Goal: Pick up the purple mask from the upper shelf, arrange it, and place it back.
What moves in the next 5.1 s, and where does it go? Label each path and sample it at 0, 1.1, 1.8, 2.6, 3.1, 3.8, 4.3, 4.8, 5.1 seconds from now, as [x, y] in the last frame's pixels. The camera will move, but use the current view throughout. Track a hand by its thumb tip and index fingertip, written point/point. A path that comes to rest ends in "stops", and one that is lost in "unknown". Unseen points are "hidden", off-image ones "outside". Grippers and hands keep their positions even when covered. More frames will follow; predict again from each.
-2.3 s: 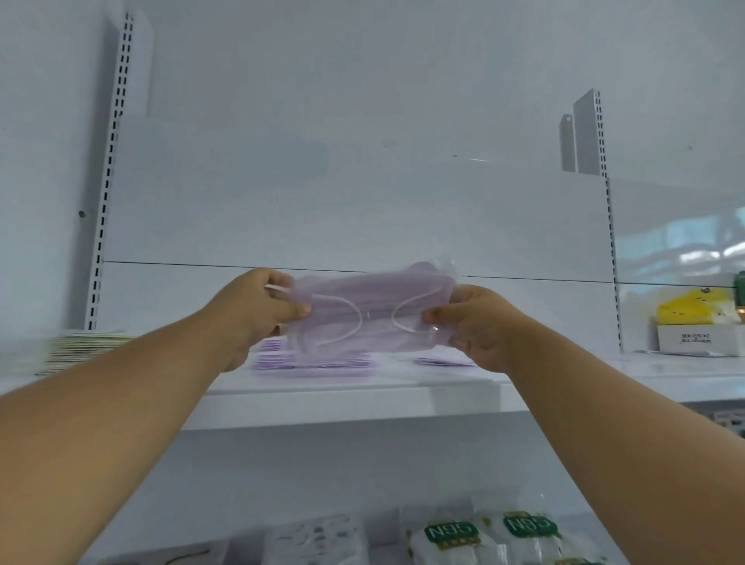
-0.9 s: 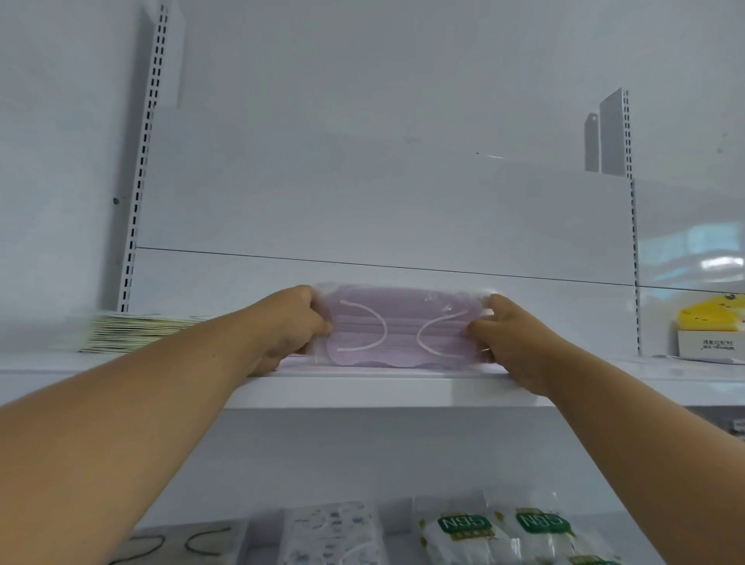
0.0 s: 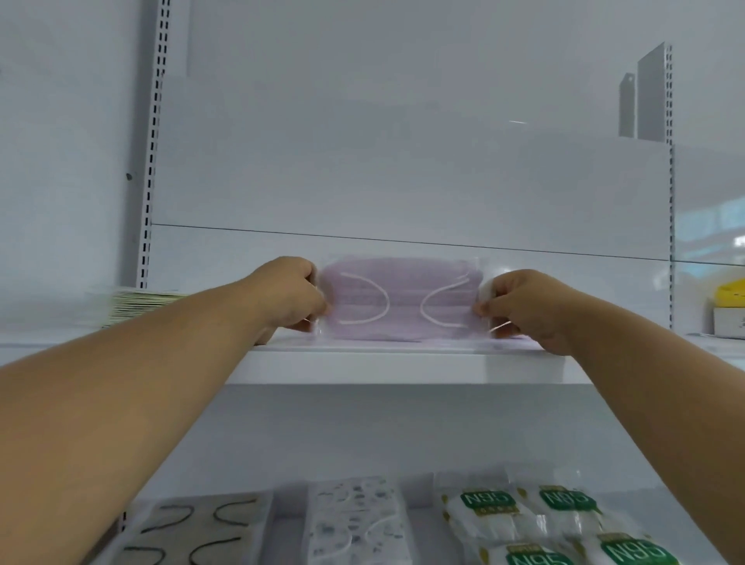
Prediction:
bunch of wrapped purple masks: [403, 299] [366, 309] [373, 310] hidden hidden hidden hidden hidden hidden
bunch of wrapped purple masks: [485, 337] [485, 337] [485, 337] [481, 338] [478, 340] [500, 282] [525, 251] [508, 272] [494, 287]
left hand: [321, 315]/[319, 300] [295, 299]/[316, 312] [401, 288]/[407, 292] [488, 327]/[474, 327] [508, 327]/[479, 324] [528, 288]/[488, 226] [519, 284]/[510, 270] [504, 295]/[502, 276] [491, 298]/[494, 273]
right hand: [478, 317]/[479, 314] [426, 309]/[419, 318] [479, 303]/[488, 302] [520, 326]/[513, 325] [532, 315]/[522, 317] [525, 266]/[527, 268] [544, 249]/[536, 235] [551, 250]/[549, 238] [553, 280]/[549, 266]

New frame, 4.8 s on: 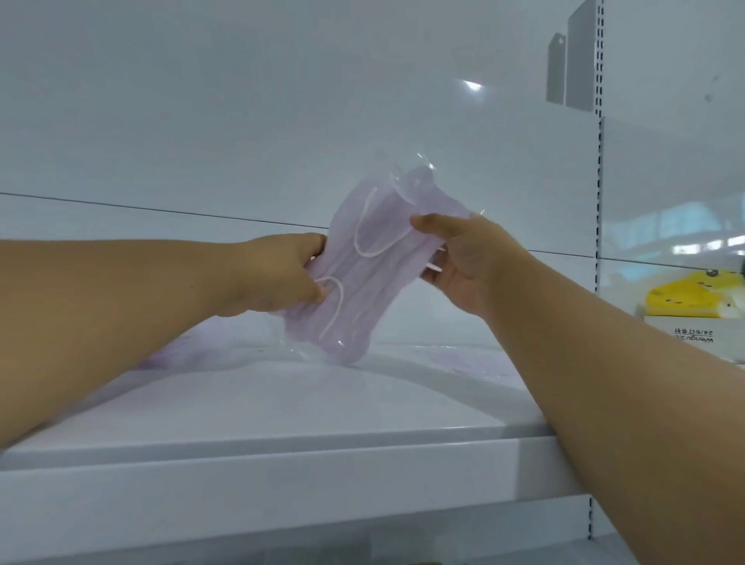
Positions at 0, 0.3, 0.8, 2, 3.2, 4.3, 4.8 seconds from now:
bunch of wrapped purple masks: [367, 263] [345, 285] [355, 297] [374, 321] [375, 320] [117, 231] [117, 279]
left hand: [333, 297]/[340, 268] [307, 301]/[319, 261] [333, 313]/[331, 285] [298, 312]/[318, 287] [293, 331]/[298, 292] outside/[13, 205] unknown
right hand: [405, 228]/[413, 212] [411, 275]/[413, 254] [418, 280]/[412, 270] [455, 316]/[446, 306] [467, 339]/[457, 333] [217, 224]/[215, 226] [187, 272]/[197, 276]

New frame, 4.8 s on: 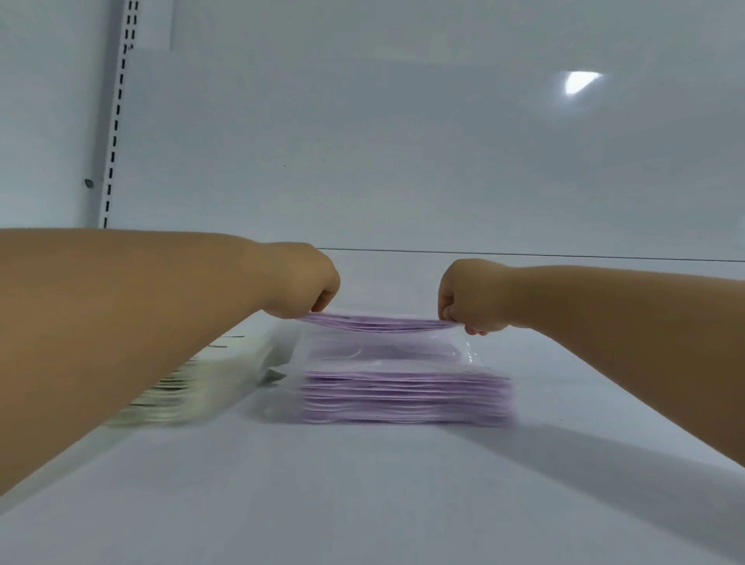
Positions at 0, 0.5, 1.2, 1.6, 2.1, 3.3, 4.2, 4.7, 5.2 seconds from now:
bunch of wrapped purple masks: [380, 322] [376, 352] [383, 351] [386, 339] [388, 340] hidden hidden hidden hidden
right hand: [449, 312]/[449, 315] [439, 321]/[434, 332] [402, 344]/[412, 348] [403, 340]/[407, 338] [405, 333]/[407, 337] [432, 376]/[448, 376] [404, 324]/[422, 358] [399, 323]/[415, 358] [400, 335]/[429, 353]

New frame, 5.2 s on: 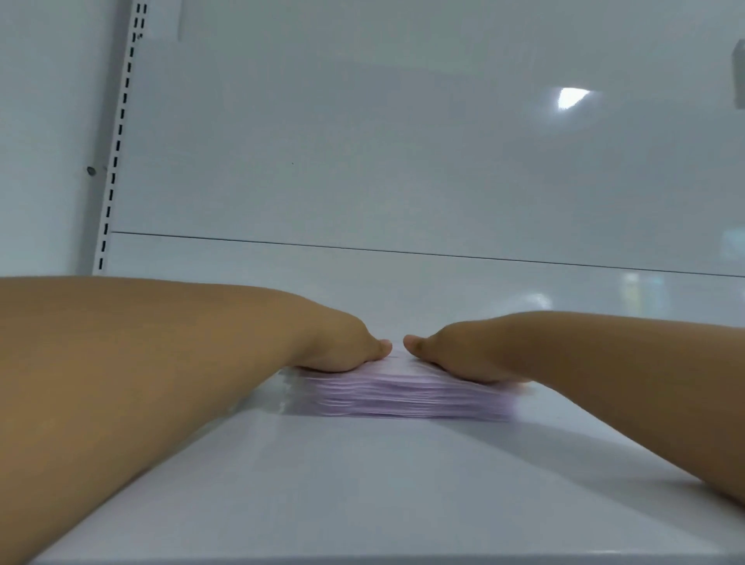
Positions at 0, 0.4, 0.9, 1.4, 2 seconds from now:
left hand: [390, 341]/[363, 344] [407, 345]/[393, 320] [381, 407]/[384, 336] [368, 403]/[382, 362] [364, 410]/[374, 365]
right hand: [406, 332]/[430, 352] [396, 337]/[402, 317] [406, 385]/[397, 347] [431, 388]/[436, 374] [428, 414]/[436, 382]

